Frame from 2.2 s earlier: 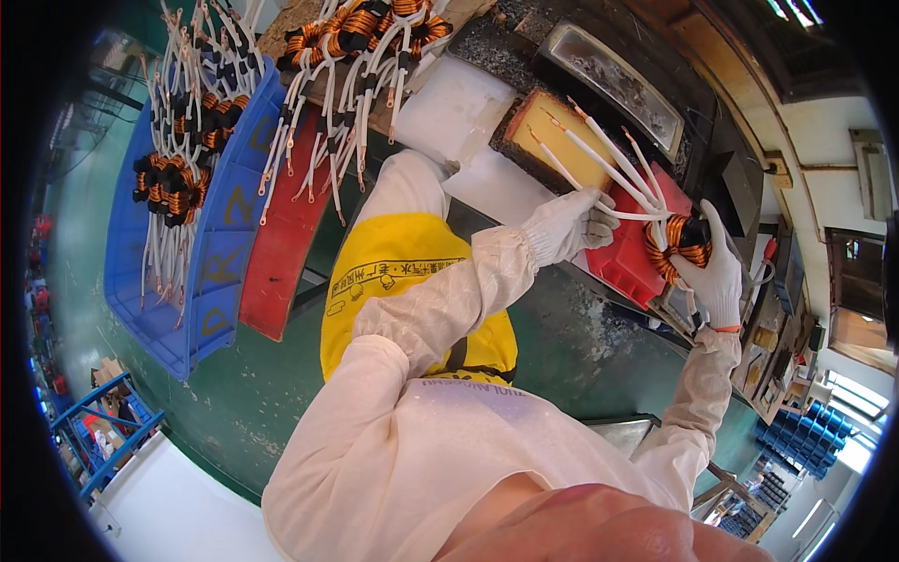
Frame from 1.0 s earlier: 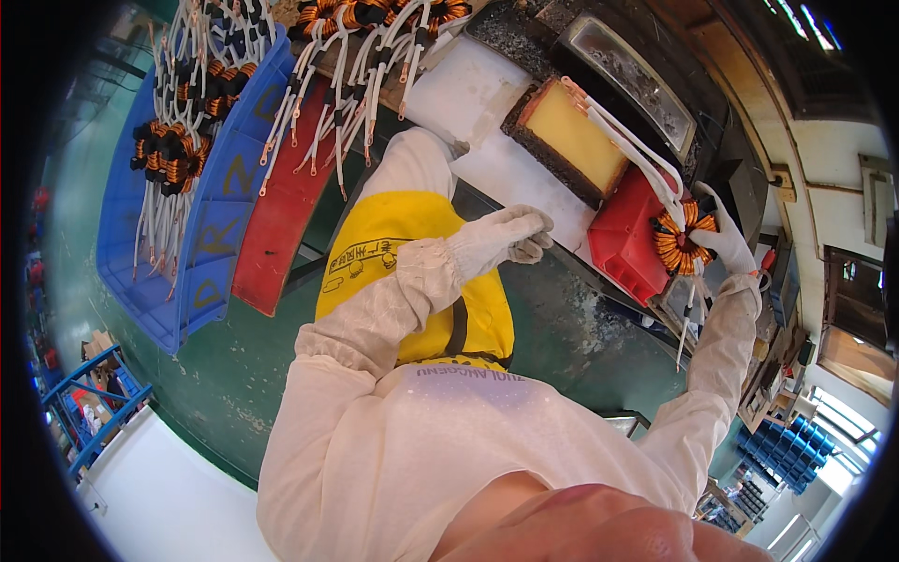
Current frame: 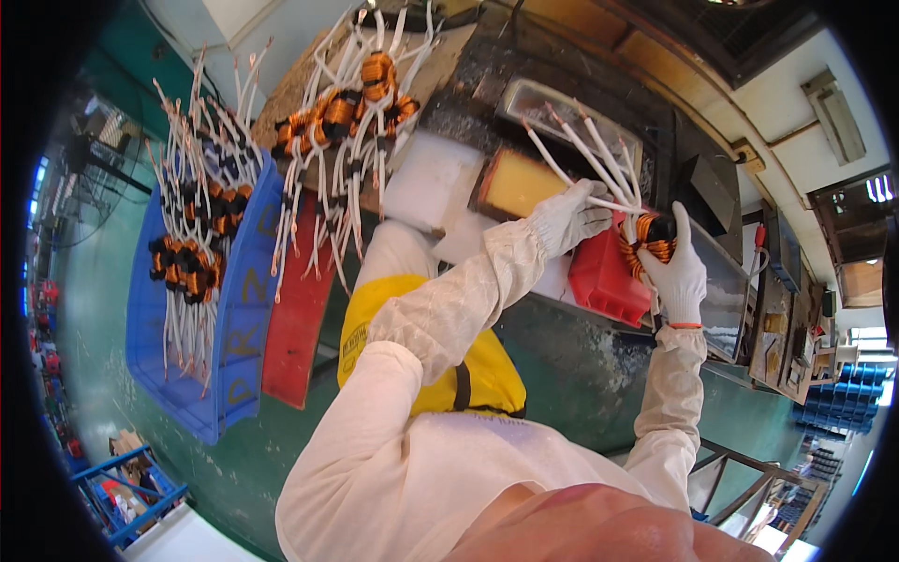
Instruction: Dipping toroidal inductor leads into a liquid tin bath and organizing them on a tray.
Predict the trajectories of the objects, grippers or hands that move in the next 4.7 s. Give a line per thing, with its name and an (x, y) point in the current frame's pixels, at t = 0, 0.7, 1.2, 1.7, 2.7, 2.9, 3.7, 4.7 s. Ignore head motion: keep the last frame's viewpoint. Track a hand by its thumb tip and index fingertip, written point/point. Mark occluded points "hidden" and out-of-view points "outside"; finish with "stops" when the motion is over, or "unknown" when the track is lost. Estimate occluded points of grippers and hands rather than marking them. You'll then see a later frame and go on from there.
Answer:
copper toroidal inductor with white leads: (648, 240) (649, 224) (648, 223) (647, 223) stops
left hand: (584, 182)/(602, 189) (588, 153)/(601, 152) (589, 151)/(602, 151) (588, 153)/(600, 153) (590, 141)/(608, 155) (588, 140)/(609, 156) (595, 151)/(603, 158) (595, 151)/(601, 155)
right hand: (647, 253)/(680, 203) (649, 230)/(675, 182) (648, 227)/(674, 181) (648, 225)/(672, 178) (645, 217)/(666, 169) (644, 217)/(665, 168) unknown

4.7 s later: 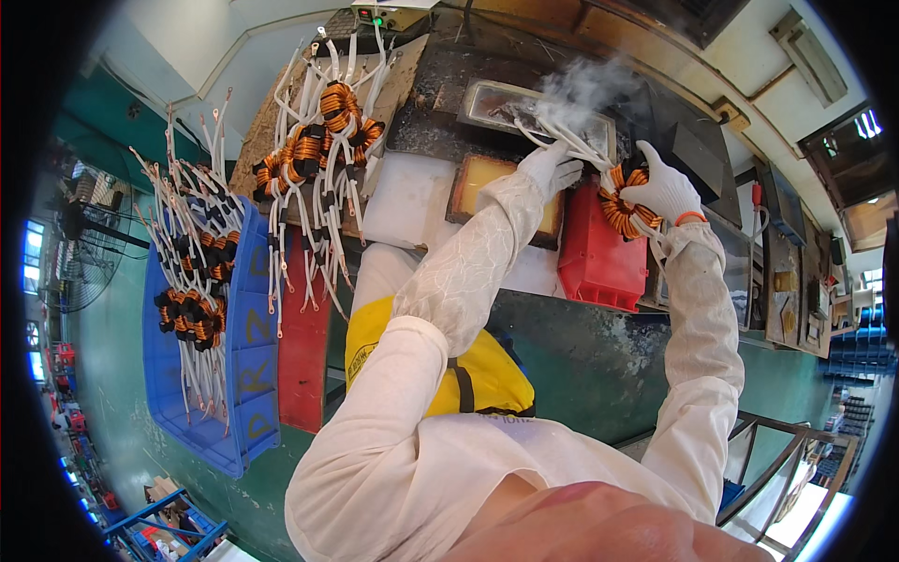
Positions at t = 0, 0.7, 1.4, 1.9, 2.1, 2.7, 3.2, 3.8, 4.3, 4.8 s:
copper toroidal inductor with white leads: (627, 197) (627, 198) (627, 198) (627, 197) (628, 197) (630, 205) (635, 231) (645, 242) (646, 251) (649, 260)
left hand: (562, 140)/(571, 143) (562, 141)/(571, 144) (562, 140)/(572, 144) (563, 140)/(572, 144) (563, 140)/(572, 144) (567, 143)/(578, 148) (586, 156)/(593, 157) (617, 157)/(624, 153) (622, 165)/(629, 163) (669, 226)/(696, 180)

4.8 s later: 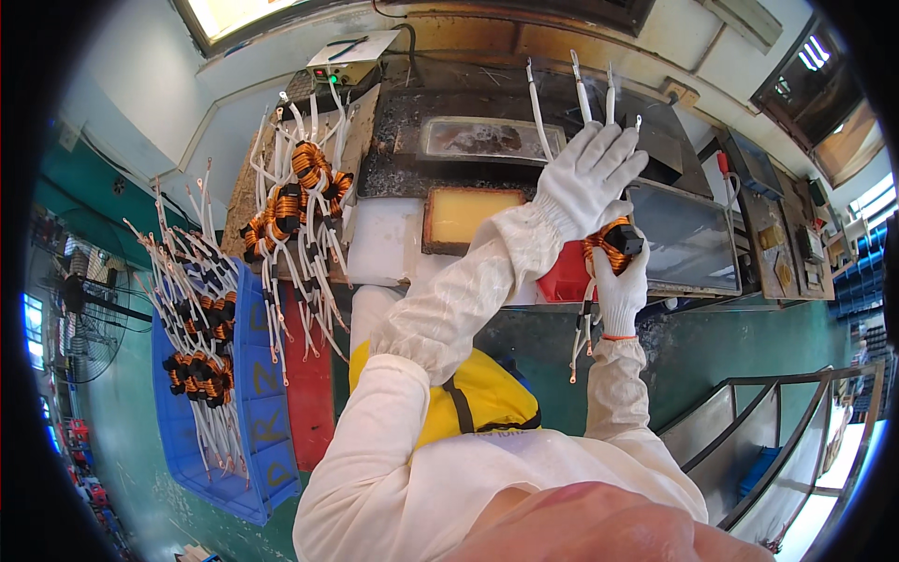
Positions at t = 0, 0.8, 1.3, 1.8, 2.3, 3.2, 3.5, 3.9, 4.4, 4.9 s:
copper toroidal inductor with white leads: (614, 246) (615, 241) (611, 240) (613, 239) (615, 236) (605, 227) (614, 233) (631, 243) (623, 236) (601, 228)
left hand: (623, 208)/(635, 157) (604, 218)/(606, 164) (547, 163)/(546, 157) (550, 140)/(555, 141) (282, 256)/(270, 249) (255, 306)/(243, 295) (255, 308)/(247, 299) (269, 295)/(260, 284) (269, 293)/(263, 283) (255, 311)/(245, 299)
right hand: (598, 251)/(636, 230) (599, 250)/(636, 231) (599, 252)/(634, 231) (600, 250)/(633, 232) (606, 243)/(639, 234) (603, 237)/(633, 224) (615, 245)/(646, 237) (620, 244)/(644, 234) (607, 238)/(627, 228) (599, 236)/(626, 224)

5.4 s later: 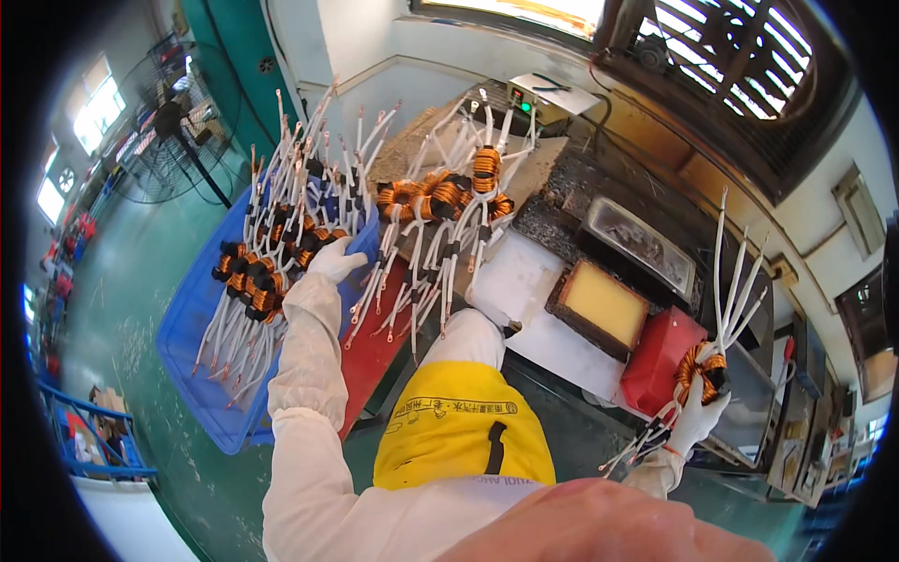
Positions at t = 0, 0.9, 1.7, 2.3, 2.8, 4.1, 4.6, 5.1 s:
left hand: (367, 259)/(361, 244) (378, 254)/(370, 237) (370, 252)/(365, 236) (368, 252)/(365, 237) (370, 251)/(366, 236) (375, 253)/(365, 238) (416, 237)/(409, 211) (464, 197)/(448, 170)

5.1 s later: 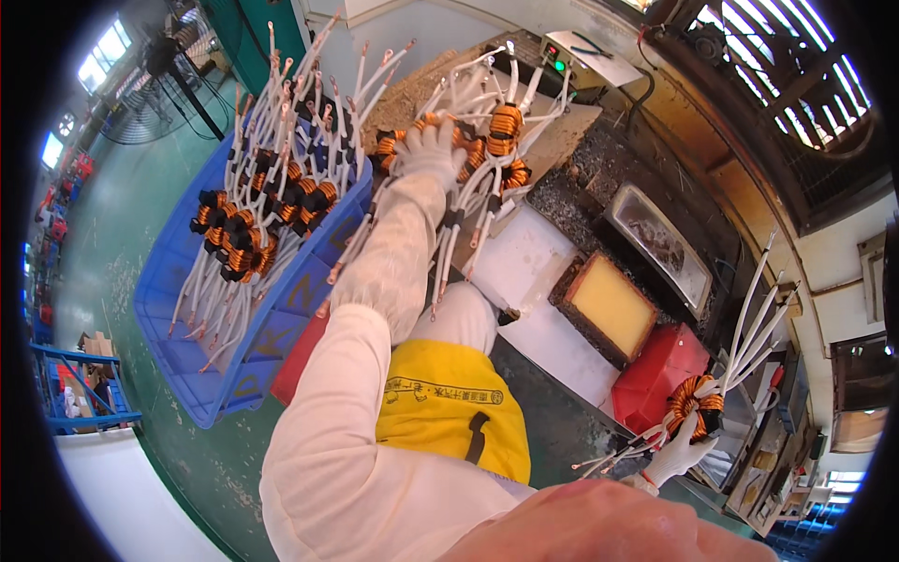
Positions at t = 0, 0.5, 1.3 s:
copper toroidal inductor with white leads: (457, 145) (412, 128) (415, 132)
left hand: (462, 155)/(446, 123) (449, 142)/(432, 122) (428, 185)/(448, 163)

